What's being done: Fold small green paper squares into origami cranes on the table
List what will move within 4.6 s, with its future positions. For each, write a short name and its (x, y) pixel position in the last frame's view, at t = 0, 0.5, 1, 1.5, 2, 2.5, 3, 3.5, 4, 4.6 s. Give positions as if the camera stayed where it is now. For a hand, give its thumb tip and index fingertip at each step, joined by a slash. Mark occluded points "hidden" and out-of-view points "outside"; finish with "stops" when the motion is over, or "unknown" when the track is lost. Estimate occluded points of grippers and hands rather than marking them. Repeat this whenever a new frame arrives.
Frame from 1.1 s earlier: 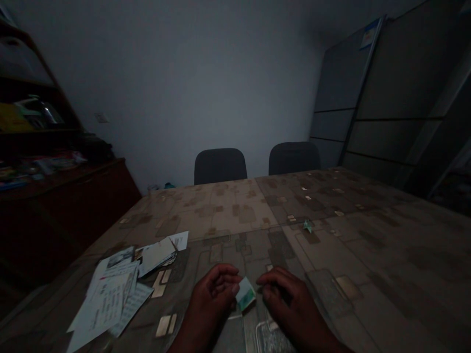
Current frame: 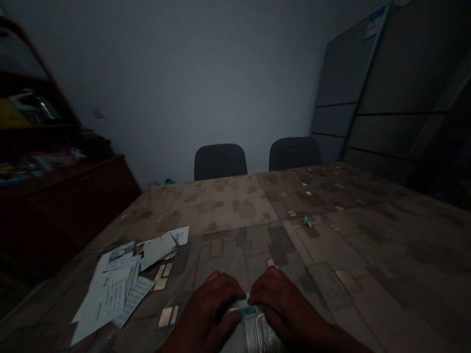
small green and white paper square: (246, 307) (248, 299) (247, 293) (246, 293) (247, 295) (251, 306) (252, 307) (252, 305) (254, 302) (254, 300)
left hand: (242, 312)/(246, 305) (240, 304)/(242, 308) (239, 291)/(243, 298) (239, 294)/(243, 300) (237, 292)/(242, 298) (245, 312)/(247, 318) (248, 316)/(247, 322) (249, 317)/(249, 318) (248, 308)/(248, 318) (245, 306)/(247, 313)
right hand: (265, 306)/(246, 308) (275, 294)/(258, 299) (272, 290)/(256, 292) (272, 294)/(252, 296) (277, 287)/(265, 295) (259, 323)/(254, 312) (252, 327)/(258, 313) (253, 321)/(257, 313) (255, 313)/(261, 311) (260, 308)/(268, 318)

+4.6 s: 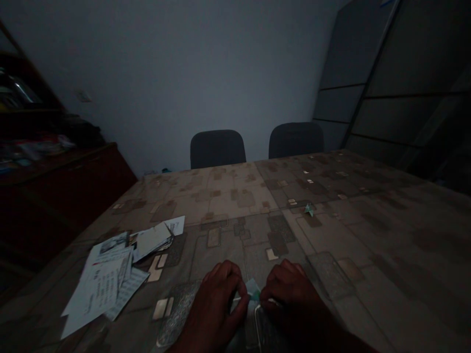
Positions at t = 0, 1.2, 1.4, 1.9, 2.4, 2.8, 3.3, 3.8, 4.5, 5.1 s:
right hand: (259, 297)/(267, 307) (264, 292)/(261, 296) (264, 292)/(261, 294) (266, 291)/(265, 294) (261, 302)/(263, 309) (262, 309)/(256, 308) (264, 303)/(260, 305) (259, 293)/(261, 304) (268, 297)/(259, 276) (264, 302)/(261, 295)

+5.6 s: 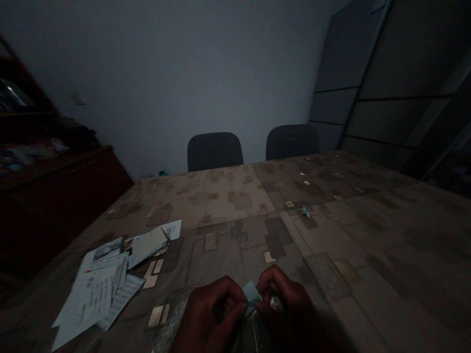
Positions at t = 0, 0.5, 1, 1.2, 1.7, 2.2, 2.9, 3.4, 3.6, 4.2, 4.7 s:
small green and white paper square: (252, 296) (248, 294) (244, 290) (246, 292) (247, 295) (251, 284) (252, 287) (251, 290) stops
left hand: (243, 302)/(242, 316) (249, 301)/(244, 296) (247, 298)/(238, 288) (249, 298)/(237, 289) (250, 304)/(240, 291) (248, 294)/(241, 282) (245, 296)/(244, 300) (250, 296)/(241, 303) (250, 299)/(243, 303) (250, 295)/(233, 296) (251, 295)/(239, 288)
right hand: (260, 303)/(263, 300) (258, 301)/(262, 295) (256, 305)/(255, 282) (256, 309)/(254, 283) (255, 308)/(253, 280) (256, 298)/(259, 280) (257, 291)/(265, 278) (258, 285)/(261, 275) (256, 298)/(259, 276) (254, 312)/(254, 283) (258, 308)/(259, 284)

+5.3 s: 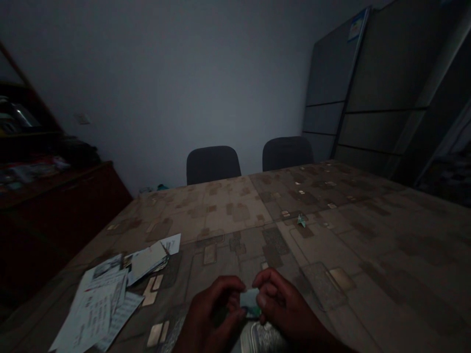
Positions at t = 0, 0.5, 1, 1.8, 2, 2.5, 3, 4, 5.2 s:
small green and white paper square: (250, 302) (253, 299) (253, 300) (252, 306) (251, 304) (253, 294) (258, 282) (255, 275) (257, 281)
left hand: (241, 308)/(245, 296) (244, 307)/(249, 322) (244, 307)/(248, 321) (246, 313)/(252, 326) (248, 312)/(251, 323) (246, 300)/(244, 289) (252, 282)/(247, 270) (257, 280)/(251, 266) (253, 279)/(250, 274)
right hand: (254, 297)/(255, 292) (257, 295)/(263, 292) (256, 296)/(262, 292) (255, 302)/(258, 294) (256, 307)/(257, 293) (262, 303)/(256, 288) (267, 286)/(266, 274) (271, 284)/(265, 284) (265, 280)/(267, 278)

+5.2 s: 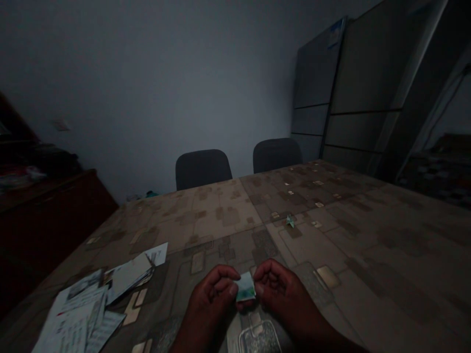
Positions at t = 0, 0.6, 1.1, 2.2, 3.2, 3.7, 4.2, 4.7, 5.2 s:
small green and white paper square: (245, 287) (245, 288) (244, 287) (245, 286) (246, 290) (245, 290) (245, 314) (243, 301) (242, 296)
left hand: (241, 285)/(237, 281) (242, 295)/(243, 286) (244, 299)/(241, 284) (242, 287)/(237, 267) (241, 286)/(237, 263) (246, 291)/(235, 268) (247, 309)/(239, 271) (243, 304)/(231, 262) (242, 297)/(226, 261)
right hand: (252, 285)/(256, 283) (257, 301)/(254, 302) (255, 302)/(253, 305) (254, 292)/(254, 283) (255, 305)/(247, 267) (247, 298)/(250, 277) (251, 311)/(240, 315) (250, 311)/(244, 313) (248, 309)/(240, 308)

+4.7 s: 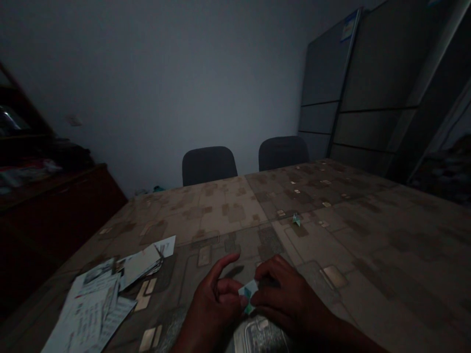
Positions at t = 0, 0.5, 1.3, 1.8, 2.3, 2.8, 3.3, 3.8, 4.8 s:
small green and white paper square: (249, 295) (249, 291) (252, 279) (251, 280) (251, 286) (247, 323) (248, 328) stops
left hand: (249, 298)/(237, 257) (249, 292)/(232, 256) (252, 303)/(251, 297) (247, 299)/(250, 306) (250, 308)/(248, 318) (234, 350)/(254, 340) (237, 350)/(256, 343) outside/(256, 347) outside/(256, 346)
right hand: (256, 305)/(250, 307) (254, 303)/(246, 302) (256, 293)/(255, 295) (255, 294)/(256, 294) (255, 296)/(257, 300) (250, 341)/(254, 332) (248, 337)/(252, 327) (249, 338)/(253, 335) (260, 317)/(256, 321)

